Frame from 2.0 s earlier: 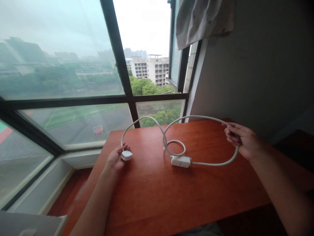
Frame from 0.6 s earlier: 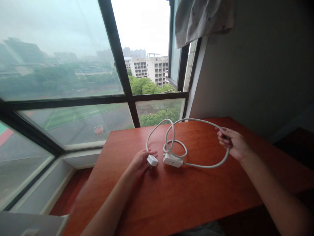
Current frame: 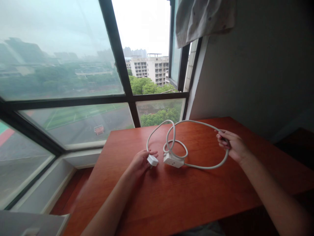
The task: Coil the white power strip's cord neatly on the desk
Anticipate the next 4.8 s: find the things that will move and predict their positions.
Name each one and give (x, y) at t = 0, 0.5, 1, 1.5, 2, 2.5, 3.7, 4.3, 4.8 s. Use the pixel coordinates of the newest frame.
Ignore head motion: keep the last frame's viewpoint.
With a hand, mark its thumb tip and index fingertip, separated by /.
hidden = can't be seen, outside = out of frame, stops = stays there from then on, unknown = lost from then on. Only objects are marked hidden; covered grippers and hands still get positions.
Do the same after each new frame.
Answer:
white power strip with cord and plug: (174, 161) (174, 164) (174, 171) (187, 135) (186, 132) (187, 146) (201, 135) (213, 132) (202, 135)
left hand: (151, 153)/(150, 150) (152, 152)/(150, 150) (153, 152)/(151, 151) (154, 151)/(152, 151) (166, 156)/(166, 153) (164, 148)/(163, 147) unknown
right hand: (219, 133)/(217, 133) (212, 138)/(212, 132) (177, 181)/(178, 166) (193, 139)/(187, 144) (193, 134)/(186, 139) (184, 151)/(182, 141) (198, 139)/(198, 131) (208, 136)/(208, 129) (197, 141)/(196, 131)

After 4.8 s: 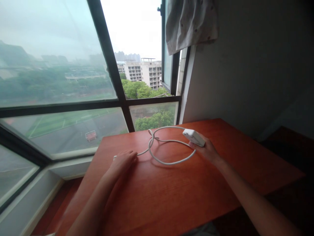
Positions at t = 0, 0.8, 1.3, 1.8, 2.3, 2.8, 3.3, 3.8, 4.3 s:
white power strip with cord and plug: (194, 137) (194, 135) (208, 130) (206, 133) (198, 139) (199, 141) (175, 154) (169, 142) (168, 138)
left hand: (135, 158)/(134, 161) (150, 157)/(151, 157) (139, 160)/(138, 163) (143, 161)/(145, 158) (147, 162)/(152, 157) (147, 164)/(151, 159) (149, 165)/(151, 161) (150, 166)/(151, 162) (150, 168)/(151, 162)
right hand: (190, 143)/(189, 134) (189, 141)/(189, 131) (203, 135)/(206, 138) (200, 139)/(203, 139) (193, 146)/(193, 137) (195, 146)/(195, 135) (176, 163)/(174, 150) (167, 152)/(168, 145) unknown

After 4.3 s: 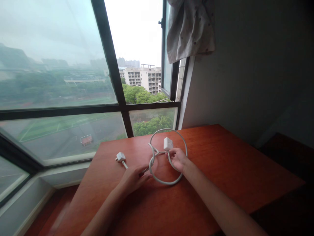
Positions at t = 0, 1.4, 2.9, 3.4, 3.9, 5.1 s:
white power strip with cord and plug: (168, 144) (166, 151) (164, 146) (164, 152) (165, 154) (166, 149)

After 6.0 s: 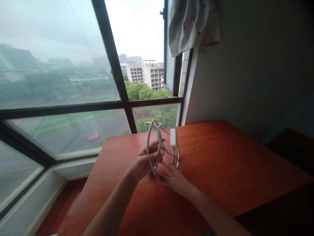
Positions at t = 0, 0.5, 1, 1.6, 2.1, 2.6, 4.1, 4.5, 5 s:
white power strip with cord and plug: (173, 138) (176, 140) (176, 137) (180, 139) (185, 139) (191, 146) (177, 149) (171, 138) (186, 156)
left hand: (159, 155)/(162, 138) (158, 154)/(162, 140) (153, 156)/(160, 146) (146, 149)/(149, 142) (142, 151)/(153, 142) (156, 150)/(166, 143) (160, 153)/(158, 136) (159, 144)/(158, 142) (155, 151)/(158, 159)
right hand: (155, 175)/(155, 161) (155, 175)/(151, 178) (173, 161)/(167, 162) (184, 159)/(181, 161) (186, 161)/(184, 166) (179, 179)/(179, 185) (184, 151)/(180, 152) (176, 136)/(173, 137) (178, 139)/(177, 140)

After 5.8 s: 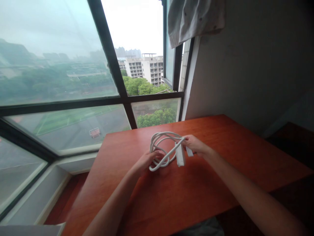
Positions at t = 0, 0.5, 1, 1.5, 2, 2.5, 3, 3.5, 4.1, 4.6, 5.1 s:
white power strip with cord and plug: (180, 155) (171, 148) (169, 158) (158, 166) (163, 168) (167, 170) (168, 170) (169, 172) (169, 172) (145, 173) (126, 153)
left hand: (162, 153)/(163, 154) (160, 161)/(164, 158) (154, 150)/(155, 148) (150, 145)/(151, 148) (150, 142)/(149, 142) (157, 154)/(159, 149) (155, 143)/(157, 142) (155, 149)/(160, 145) (144, 146)/(142, 142) (143, 141)/(144, 138) (143, 135)/(146, 129)
right hand: (176, 142)/(179, 148) (173, 140)/(171, 141) (170, 147)/(169, 143) (164, 156)/(163, 156) (166, 158)/(165, 157) (171, 156)/(172, 154) (176, 157)/(175, 153) (180, 159)/(177, 152) (179, 163)/(178, 158) (161, 180)/(159, 170) (137, 168)/(137, 161)

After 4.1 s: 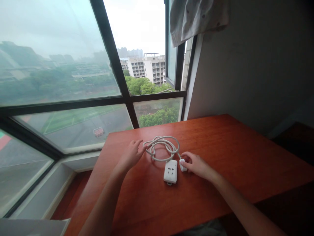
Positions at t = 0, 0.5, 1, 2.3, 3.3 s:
white power strip with cord and plug: (171, 171) (146, 172) (128, 151) (133, 151) (133, 151)
left hand: (146, 145)/(144, 141) (145, 140)/(146, 137) (145, 134)/(148, 128) (165, 163)/(170, 162) (165, 164)/(169, 162)
right hand: (181, 162)/(180, 158) (163, 179)/(161, 169) (139, 166)/(139, 160) (169, 160)/(163, 157) (169, 161)/(163, 158)

